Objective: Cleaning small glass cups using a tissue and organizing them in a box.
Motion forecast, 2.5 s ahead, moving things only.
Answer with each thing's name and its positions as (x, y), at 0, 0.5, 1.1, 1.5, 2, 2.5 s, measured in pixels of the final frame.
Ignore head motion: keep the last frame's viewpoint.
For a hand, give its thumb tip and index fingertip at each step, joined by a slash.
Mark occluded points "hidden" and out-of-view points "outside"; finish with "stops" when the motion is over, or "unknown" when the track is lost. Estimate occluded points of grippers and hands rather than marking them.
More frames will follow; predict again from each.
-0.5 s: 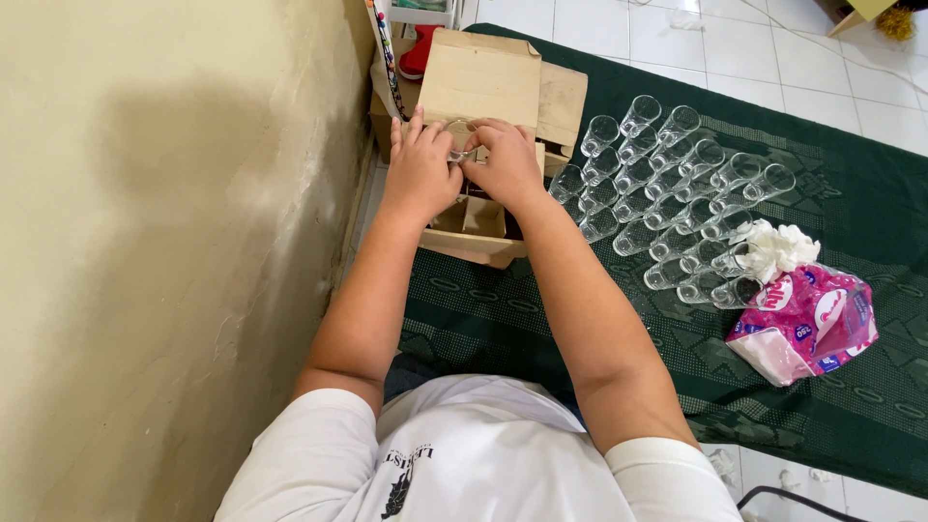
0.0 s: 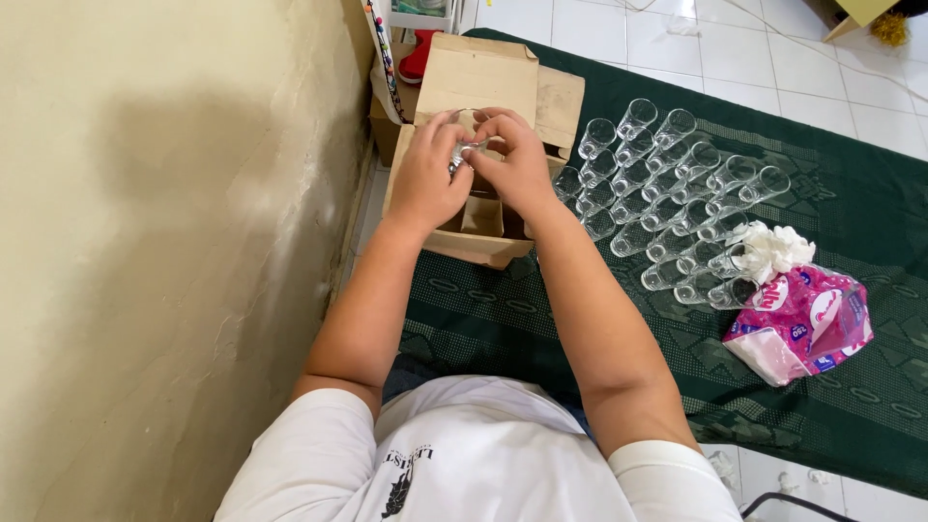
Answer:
small clear glass cup: (465, 142) (576, 201) (573, 262) (590, 255) (598, 273) (601, 271)
small crumpled white tissue: hidden (579, 281) (574, 287) (652, 263) (629, 248) (626, 253)
left hand: (461, 166)/(466, 140) (593, 226)/(573, 167) (576, 257)/(570, 228) (592, 258)/(580, 229) (602, 284)/(600, 253) (598, 283)/(599, 251)
right hand: (465, 153)/(476, 143) (598, 206)/(606, 186) (553, 291)/(566, 283) (642, 274)/(648, 288) (632, 270)/(636, 235) (625, 268)/(636, 239)

